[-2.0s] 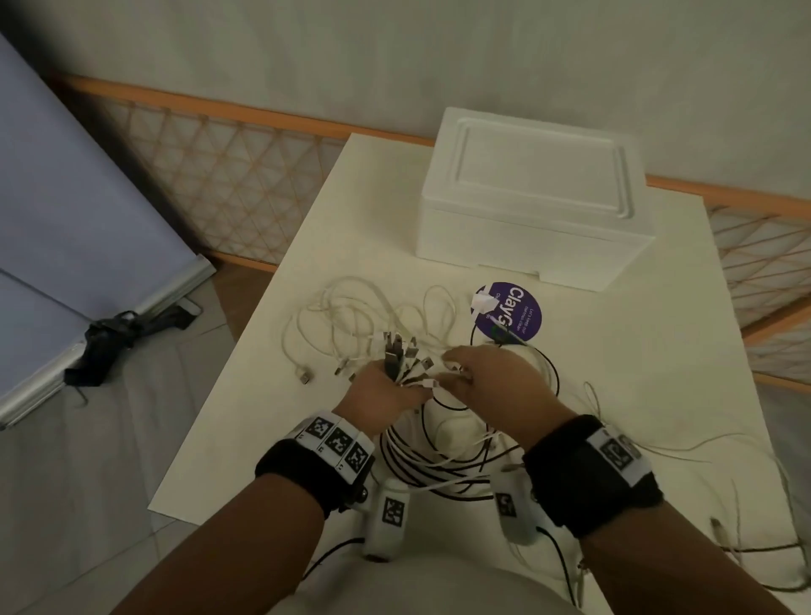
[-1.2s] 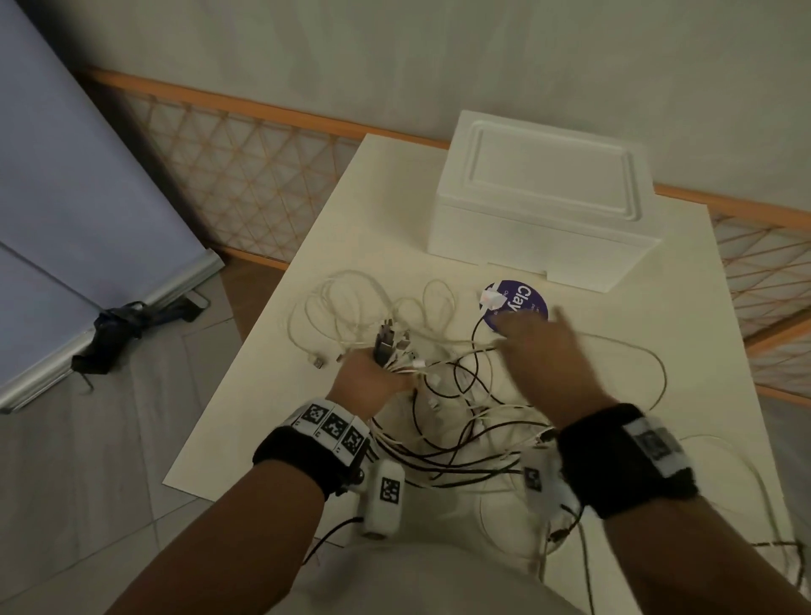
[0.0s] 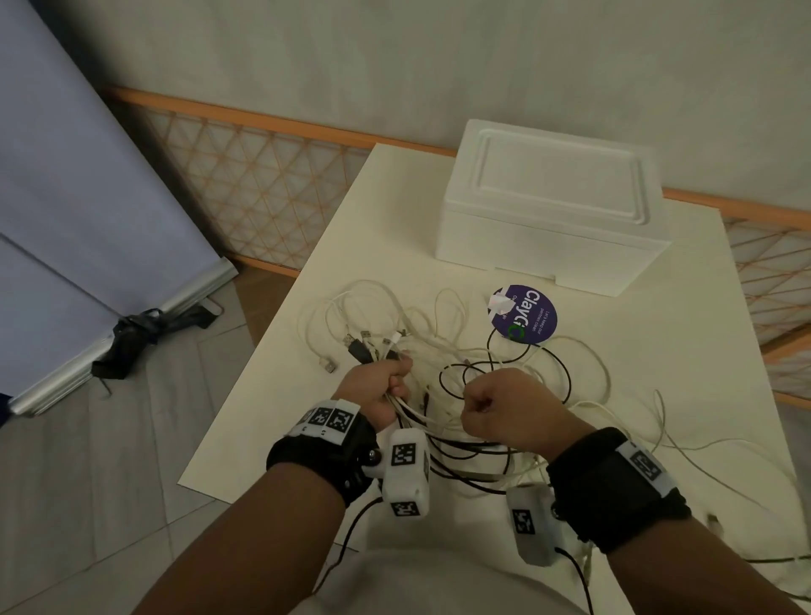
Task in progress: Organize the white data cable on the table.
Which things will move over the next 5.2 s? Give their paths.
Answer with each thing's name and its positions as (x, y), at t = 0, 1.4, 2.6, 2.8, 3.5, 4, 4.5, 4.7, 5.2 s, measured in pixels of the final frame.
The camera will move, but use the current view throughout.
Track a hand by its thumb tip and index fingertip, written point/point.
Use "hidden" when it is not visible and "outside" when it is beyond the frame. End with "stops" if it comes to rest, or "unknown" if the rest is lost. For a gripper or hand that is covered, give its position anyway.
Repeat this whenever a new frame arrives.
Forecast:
bundle of white and black data cables: (403, 408) (404, 391) (419, 396) (407, 393) (392, 382) (407, 387) (372, 419) (349, 417) (343, 411)
white data cable: (444, 391) (444, 331) (439, 350) (442, 325) (551, 286) (467, 339) (525, 388) (614, 384) (665, 404)
left hand: (409, 366)/(404, 363) (402, 321)/(405, 332) (423, 331)/(414, 339) (415, 321)/(415, 333) (371, 310)/(374, 321) (391, 296)/(426, 317) (360, 320)/(366, 334) (323, 330)/(330, 344) (279, 326)/(286, 362)
right hand: (466, 420)/(480, 426) (468, 336)/(464, 339) (448, 367)/(464, 384) (458, 337)/(451, 337) (584, 285)/(573, 288) (474, 341)/(472, 345) (551, 395)/(548, 392) (678, 375)/(675, 375) (740, 391)/(760, 416)

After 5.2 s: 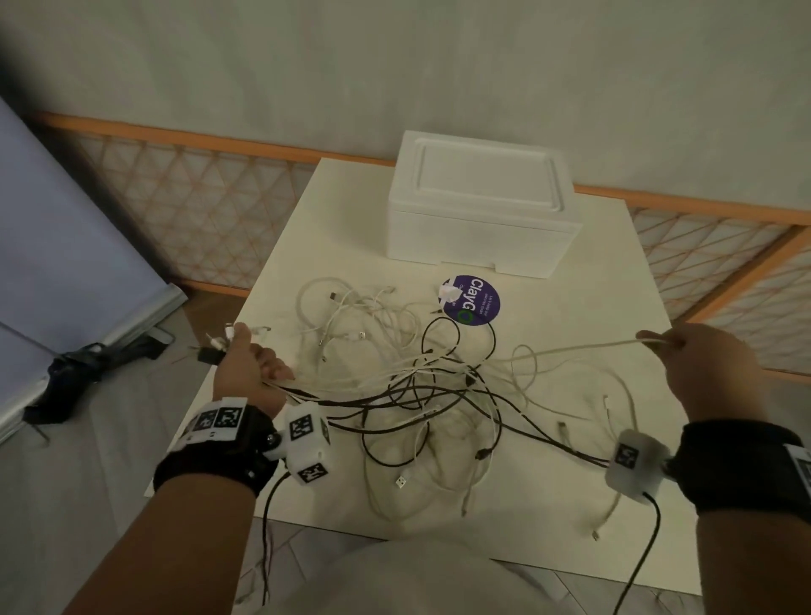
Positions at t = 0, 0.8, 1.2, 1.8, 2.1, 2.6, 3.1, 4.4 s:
bundle of white and black data cables: (310, 398) (377, 366) (388, 502) (363, 473) (395, 419) (396, 386) (369, 380) (373, 367)
white data cable: hidden hidden hidden (401, 424) (385, 342) (398, 331) (397, 335) (414, 244)
left hand: (240, 323)/(251, 355) (256, 282)/(277, 325) (332, 419)/(320, 447) (339, 411)/(342, 416) (365, 333)/(368, 347) (386, 305)/(384, 306) (344, 290)/(351, 303) (398, 313)/(391, 320)
right hand: (641, 332)/(659, 351) (538, 360)/(540, 359) (490, 426)/(512, 431) (409, 427)/(406, 426) (396, 340)/(392, 343) (400, 342)/(406, 345) (409, 340)/(414, 348) (429, 223)/(415, 214)

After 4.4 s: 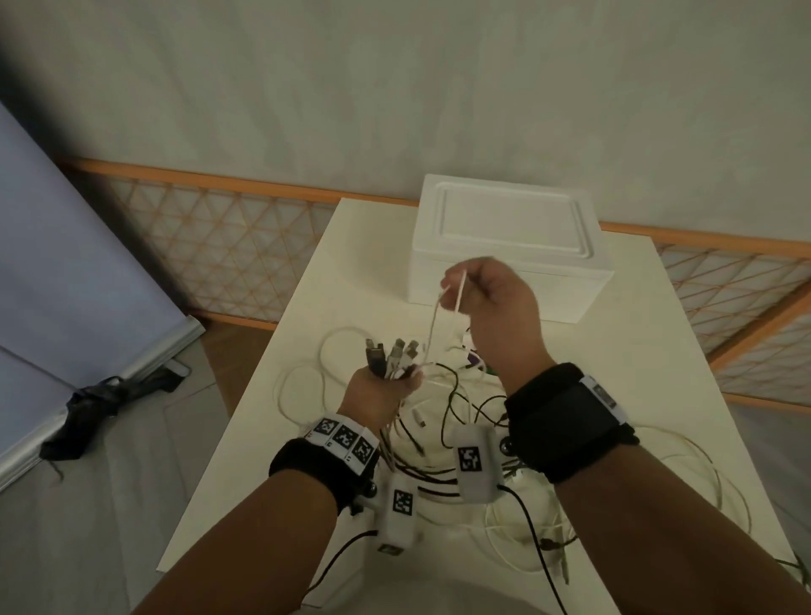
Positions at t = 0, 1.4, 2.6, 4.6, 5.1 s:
bundle of white and black data cables: (399, 431) (354, 423) (412, 438) (407, 468) (393, 498)
white data cable: (444, 304) (519, 289) (671, 371) hidden hidden
left hand: (425, 373)/(417, 379) (358, 362)/(351, 382) (427, 376)/(420, 380) (344, 391)/(359, 425) (285, 420)/(304, 461)
right hand: (461, 287)/(448, 282) (576, 249)/(574, 236) outside/(796, 278) (635, 397)/(651, 339) (514, 502)/(507, 494)

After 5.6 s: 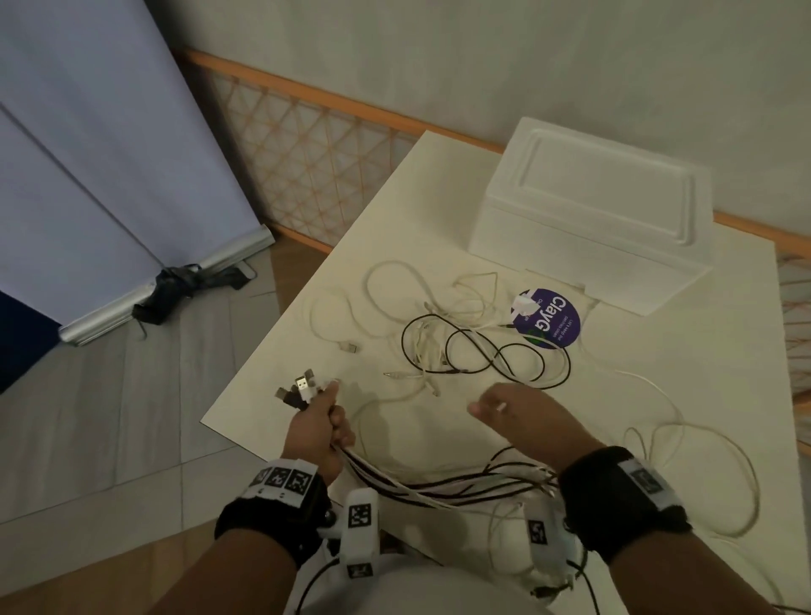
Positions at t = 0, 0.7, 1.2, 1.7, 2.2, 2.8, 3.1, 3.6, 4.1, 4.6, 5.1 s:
bundle of white and black data cables: (374, 479) (356, 424) (387, 394) (344, 380) (405, 361) (427, 354) (430, 358) (437, 361) (441, 359) (419, 340) (445, 362)
white data cable: hidden (408, 336) (389, 341) (461, 314) (434, 320) (488, 336) (490, 339) (503, 343) (497, 360) (492, 332) (494, 365)
left hand: (336, 385)/(332, 405) (346, 356)/(338, 373) (385, 327)/(389, 339) (304, 302)/(298, 322) (437, 307)/(447, 319) (445, 302)/(451, 297) (458, 304)/(460, 305) (469, 302)/(468, 307) (479, 303)/(461, 309) (435, 297)/(439, 304) (460, 310)/(459, 315)
right hand: (469, 411)/(481, 411) (398, 343)/(405, 353) (381, 347)/(390, 357) (460, 364)/(464, 362) (429, 390)/(418, 389) (463, 313)/(450, 304) (469, 322)/(466, 309) (481, 325)/(466, 320) (466, 322)/(459, 327) (512, 360)/(518, 371) (464, 349)/(467, 352)

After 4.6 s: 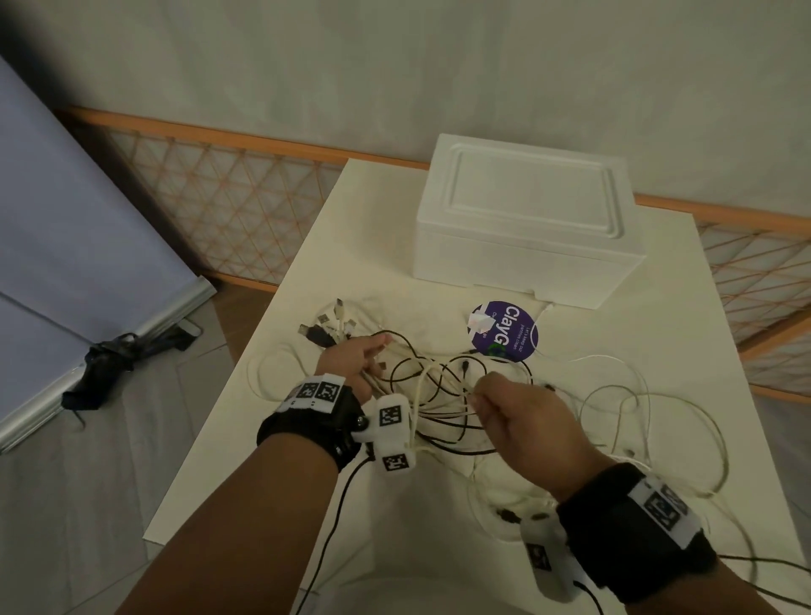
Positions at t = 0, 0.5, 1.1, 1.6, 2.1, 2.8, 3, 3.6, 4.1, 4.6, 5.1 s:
bundle of white and black data cables: (378, 387) (409, 407) (411, 412) (365, 393) (367, 424) (329, 493) (324, 508) (319, 480) (327, 444) (369, 446) (338, 445)
white data cable: (450, 368) (460, 400) (471, 389) (499, 354) (577, 335) hidden hidden hidden hidden hidden hidden
white data cable: (347, 320) (347, 320) (347, 320) (347, 320) (347, 320) (347, 320) (347, 320) (348, 327) (367, 330) (364, 334) (347, 371)
left hand: (386, 337)/(391, 344) (414, 348)/(413, 354) (424, 359)/(423, 361) (366, 344)/(362, 356) (337, 339)/(344, 363) (258, 416)/(253, 441) (271, 432)/(257, 457) (295, 419)/(294, 430) (309, 372)/(292, 389) (392, 359)/(382, 361) (323, 331)/(307, 357)
right hand: (474, 400)/(483, 410) (425, 391)/(429, 391) (421, 377)/(426, 390) (486, 400)/(501, 413) (614, 381)/(642, 330) (451, 496)/(452, 489) (455, 518)/(460, 478) (372, 367)/(375, 360) (391, 301)/(390, 295) (370, 316)/(367, 304) (375, 363)/(373, 361)

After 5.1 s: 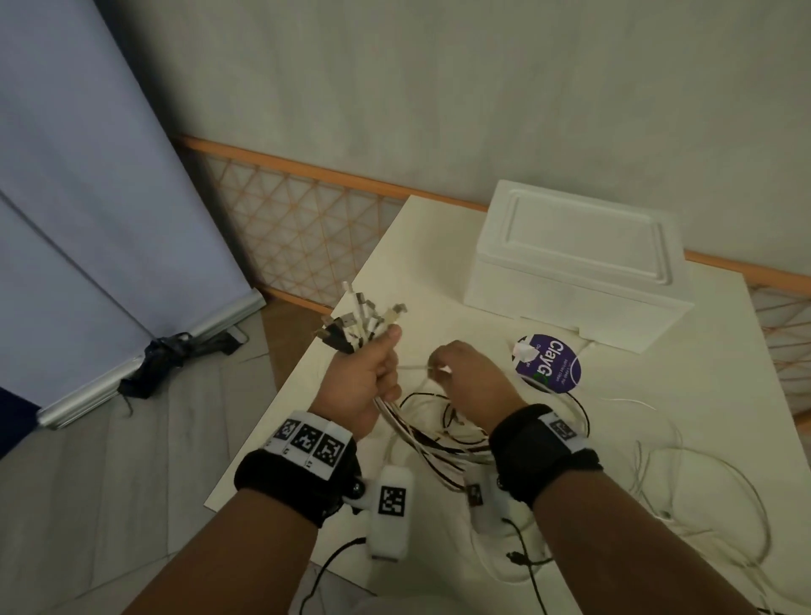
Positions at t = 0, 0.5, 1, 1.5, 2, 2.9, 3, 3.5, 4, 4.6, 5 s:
bundle of white and black data cables: (403, 431) (378, 429) (390, 408) (377, 440) (386, 460) (396, 478) (394, 479) (405, 475) (413, 485) (409, 517) (435, 497)
thin black cable: (444, 408) (444, 408) (444, 408) (444, 408) (444, 408) (444, 408) (444, 408) (444, 408) (444, 408) (512, 413) (536, 400)
white data cable: (416, 368) (427, 345) (435, 347) (475, 291) (490, 271) (549, 259) (570, 279) (591, 383) hidden hidden hidden
left hand: (398, 330)/(386, 349) (381, 331)/(381, 338) (372, 306)/(375, 316) (378, 344)/(382, 355) (389, 349)/(391, 366) (378, 370)/(381, 386) (374, 374)/(379, 388) (374, 369)/(390, 387) (336, 387)/(345, 429) (396, 424)/(386, 438) (448, 396)/(447, 393)
right hand: (433, 370)/(429, 368) (465, 348)/(465, 348) (476, 363)/(475, 368) (518, 283)/(509, 294) (537, 283)/(528, 295) (643, 272)/(613, 260) (669, 281)/(641, 258) (690, 336)/(697, 298) (500, 510)/(502, 493) (480, 444)/(476, 435) (471, 418)/(465, 419)

